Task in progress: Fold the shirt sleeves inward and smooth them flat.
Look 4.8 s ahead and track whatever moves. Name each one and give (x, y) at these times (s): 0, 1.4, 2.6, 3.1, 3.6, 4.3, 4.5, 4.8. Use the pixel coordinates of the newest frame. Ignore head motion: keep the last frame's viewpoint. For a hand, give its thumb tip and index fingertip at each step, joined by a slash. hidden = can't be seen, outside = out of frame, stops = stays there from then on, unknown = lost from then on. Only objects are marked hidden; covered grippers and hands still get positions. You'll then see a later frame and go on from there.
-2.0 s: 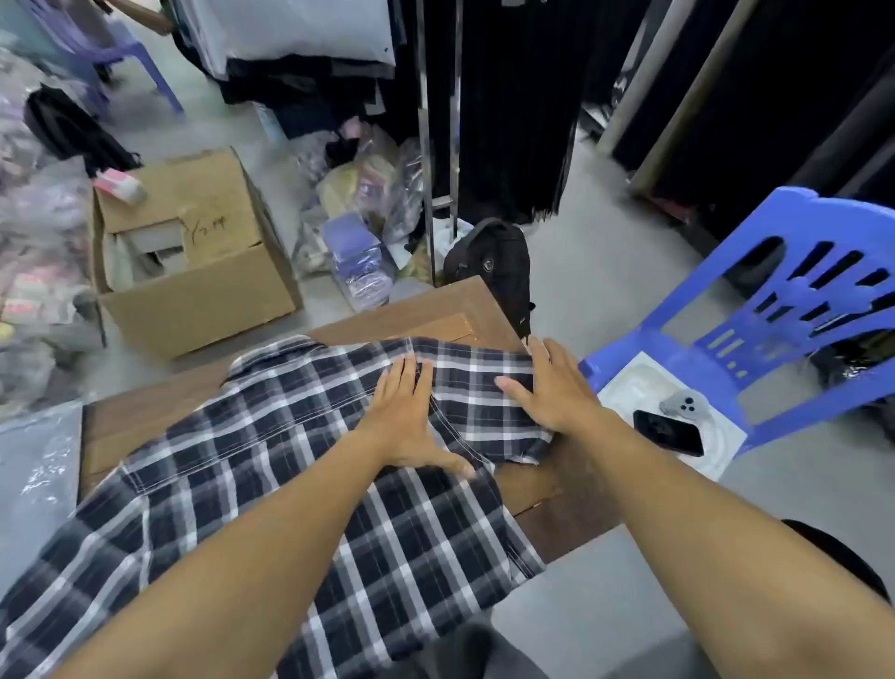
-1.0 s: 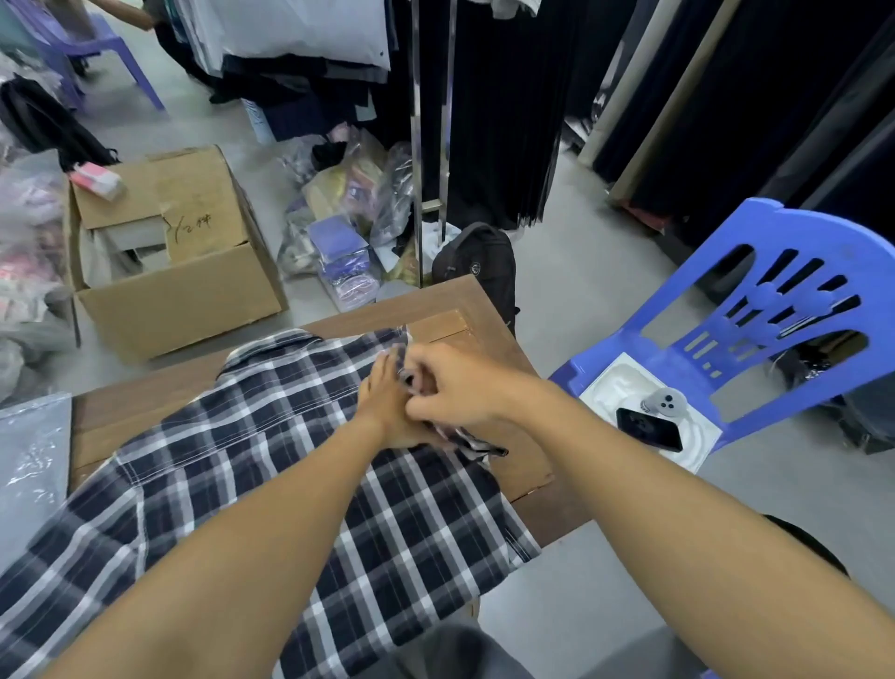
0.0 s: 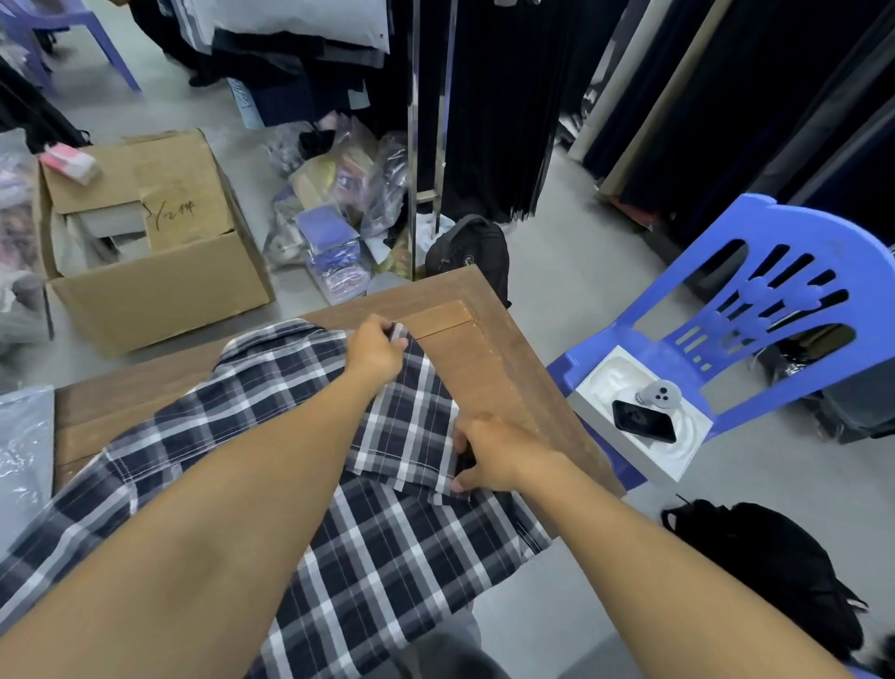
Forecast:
dark plaid shirt: (357, 511) (389, 492) (282, 529) (332, 517) (335, 521) (332, 531) (329, 530) (337, 525)
left hand: (405, 334)/(390, 326) (274, 391)/(249, 369) (81, 478)/(48, 483) (237, 446)/(249, 446) (167, 585)/(160, 563) (205, 549)/(175, 527) (245, 574)/(203, 491) (279, 530)/(230, 426)
right hand: (452, 482)/(460, 453) (388, 323)/(393, 296) (186, 380)/(169, 393) (188, 388)/(201, 378) (230, 431)/(230, 407) (301, 470)/(268, 437) (306, 469)/(259, 448) (309, 464)/(274, 428)

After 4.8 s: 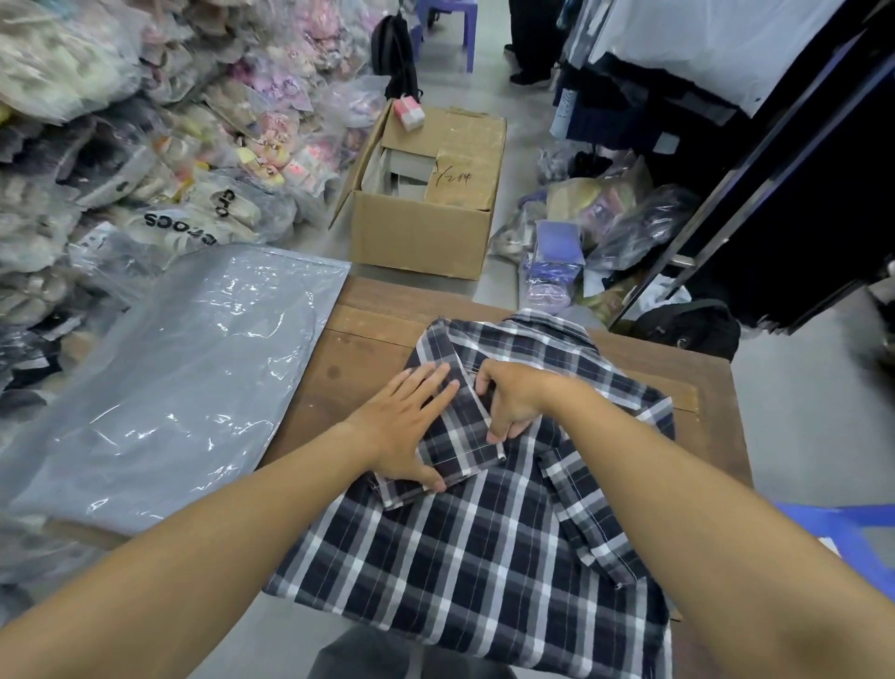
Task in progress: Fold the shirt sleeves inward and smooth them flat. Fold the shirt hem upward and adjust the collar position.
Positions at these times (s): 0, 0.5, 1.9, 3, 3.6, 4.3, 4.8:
dark plaid shirt: (489, 511) (503, 506) (532, 429) (514, 463) (525, 427) (532, 444) (529, 462)
left hand: (450, 481)/(455, 376) (443, 351)/(456, 326) (455, 291)/(459, 272) (430, 308)/(417, 315) (435, 312)/(418, 308) (440, 416)/(416, 412) (420, 447)/(415, 450)
right hand: (493, 446)/(480, 398) (630, 382)/(630, 371) (714, 390)/(711, 375) (662, 381)/(661, 398) (644, 375)/(653, 377) (647, 424)/(650, 438) (653, 502)/(648, 475)

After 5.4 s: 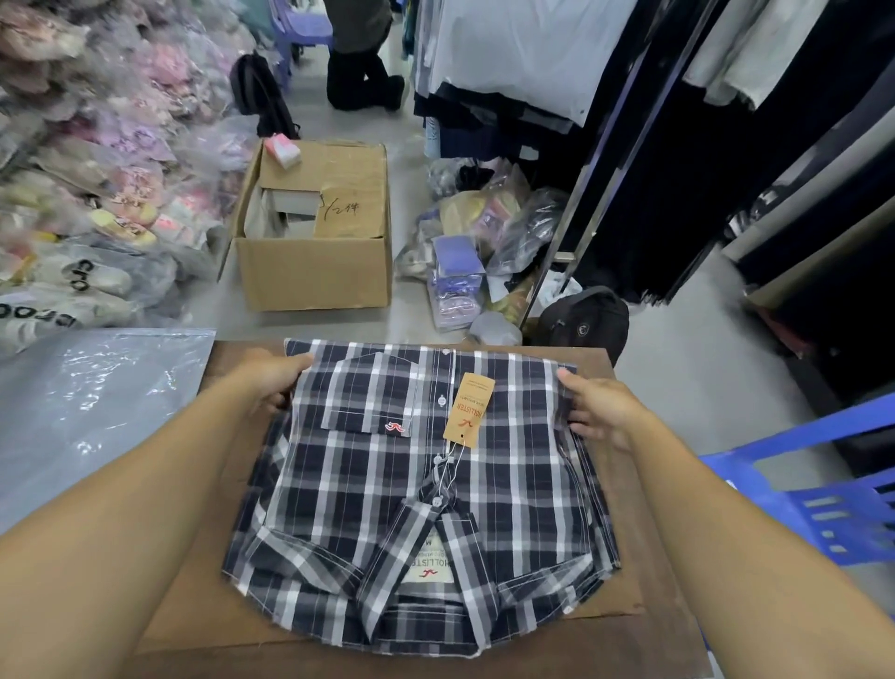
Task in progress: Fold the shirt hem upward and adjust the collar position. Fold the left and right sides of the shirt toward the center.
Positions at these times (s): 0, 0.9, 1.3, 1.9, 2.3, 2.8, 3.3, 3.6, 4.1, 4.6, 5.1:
dark plaid shirt: (427, 483) (442, 478) (447, 483) (333, 491) (327, 487) (339, 486) (342, 485) (344, 482) (351, 484) (354, 499) (338, 484)
left hand: (316, 353)/(296, 382) (441, 484)/(421, 380) (435, 530)/(446, 398) (271, 370)/(285, 392) (275, 411)/(289, 402) (281, 397)/(299, 401) (342, 398)/(324, 349) (341, 400)/(323, 348) (344, 400)/(325, 349) (380, 450)/(350, 374) (398, 557)/(394, 436)
right hand: (557, 376)/(557, 392) (523, 400)/(559, 400) (525, 441)/(536, 409) (268, 417)/(303, 375) (334, 383)/(340, 372) (352, 405)/(377, 372) (367, 400)/(396, 359) (395, 359)/(405, 328) (403, 340)/(413, 336) (364, 369)/(369, 338) (408, 377)/(434, 371)

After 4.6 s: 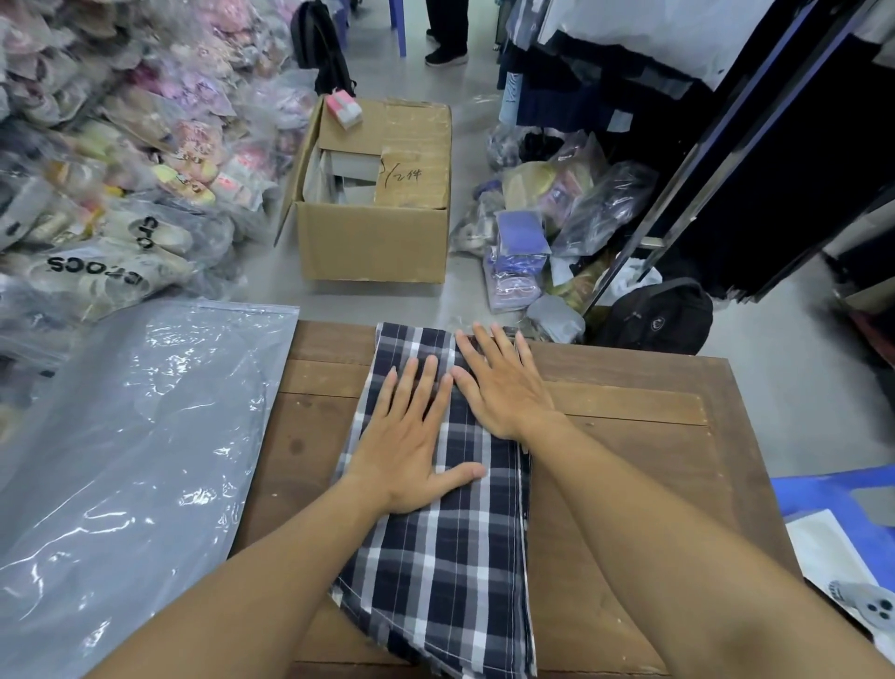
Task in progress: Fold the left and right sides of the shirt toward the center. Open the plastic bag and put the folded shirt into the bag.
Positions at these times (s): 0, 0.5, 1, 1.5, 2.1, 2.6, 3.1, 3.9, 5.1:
dark plaid shirt: (447, 511) (433, 494) (453, 502) (490, 498) (473, 505) stops
translucent gray plastic bag: (126, 455) (126, 455) (126, 455) (91, 485) (98, 488) (146, 509) (172, 512) (221, 529) (189, 433)
left hand: (482, 462)/(447, 371) (513, 594)/(499, 448) (539, 579)/(511, 459) (301, 390)/(270, 362) (262, 422)/(280, 408) (292, 363)/(283, 392) (353, 362)/(330, 392) (364, 389)/(343, 374) (170, 285)/(204, 227)
right hand: (460, 366)/(462, 330) (511, 380)/(537, 373) (518, 414)/(528, 397) (523, 379)/(534, 356) (331, 301)/(341, 330) (357, 389)/(349, 384) (385, 468)/(376, 454) (348, 363)/(345, 379) (361, 404)/(380, 408)

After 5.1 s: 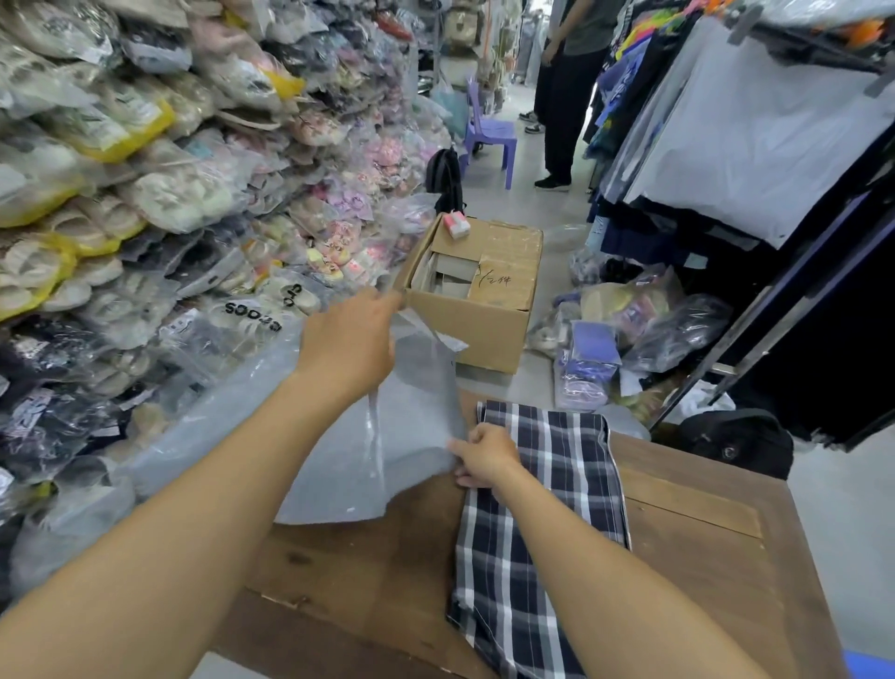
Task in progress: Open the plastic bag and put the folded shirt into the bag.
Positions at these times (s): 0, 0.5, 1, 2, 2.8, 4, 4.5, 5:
dark plaid shirt: (552, 497) (543, 549) (610, 578) (589, 553) (571, 499) (530, 509) (384, 453) (318, 438)
translucent gray plastic bag: (329, 434) (324, 420) (337, 434) (341, 437) (319, 455) (328, 452) stops
left hand: (372, 327)/(395, 298) (409, 436)/(440, 386) (424, 456)/(458, 407) (431, 468)/(462, 413) (435, 470)/(454, 405) (448, 481)/(464, 419) (450, 478)/(463, 417) (457, 483)/(471, 412)
right hand: (451, 441)/(466, 446) (584, 462)/(632, 459) (617, 504)/(610, 476) (512, 478)/(488, 477) (455, 466)/(435, 439) (598, 488)/(597, 481) (477, 451)/(472, 446) (438, 430)/(437, 434)

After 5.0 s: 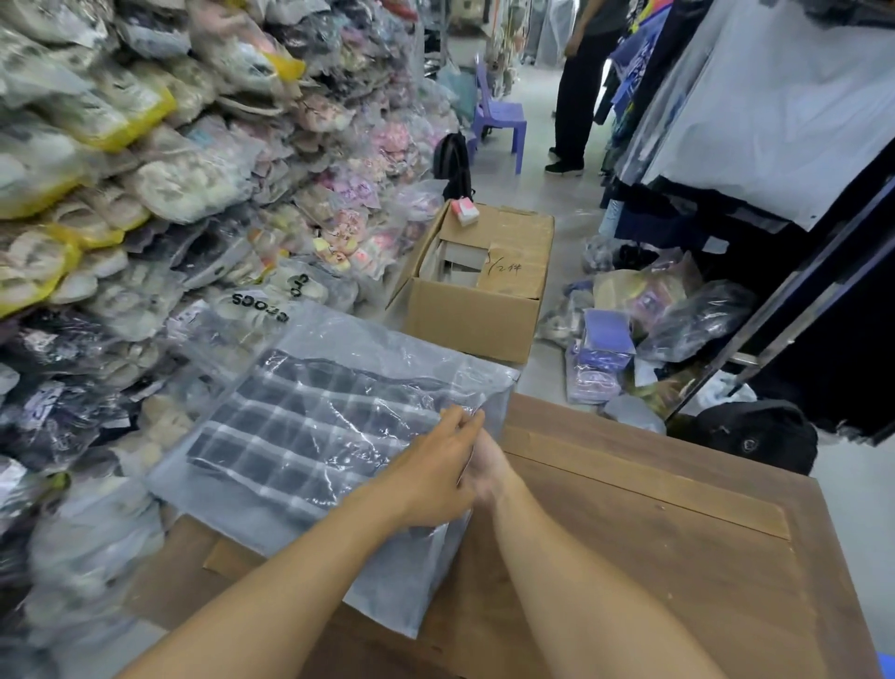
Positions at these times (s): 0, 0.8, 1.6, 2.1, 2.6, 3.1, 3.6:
dark plaid shirt: (322, 434) (390, 476) (447, 504) (487, 480) (497, 484) (503, 494) (525, 501)
translucent gray plastic bag: (329, 448) (391, 490) (437, 504) (478, 478) (488, 489) (496, 500) (529, 510)
left hand: (467, 481)/(481, 407) (589, 530)/(583, 480) (583, 389)/(576, 396) (582, 333)/(584, 342) (596, 335)/(601, 351) (607, 374)/(604, 347) (482, 533)/(503, 418)
right hand: (446, 425)/(446, 429) (580, 410)/(586, 431) (586, 394)/(591, 408) (579, 510)/(582, 513) (606, 678)/(591, 673) (621, 498)/(638, 504) (567, 535)/(590, 460)

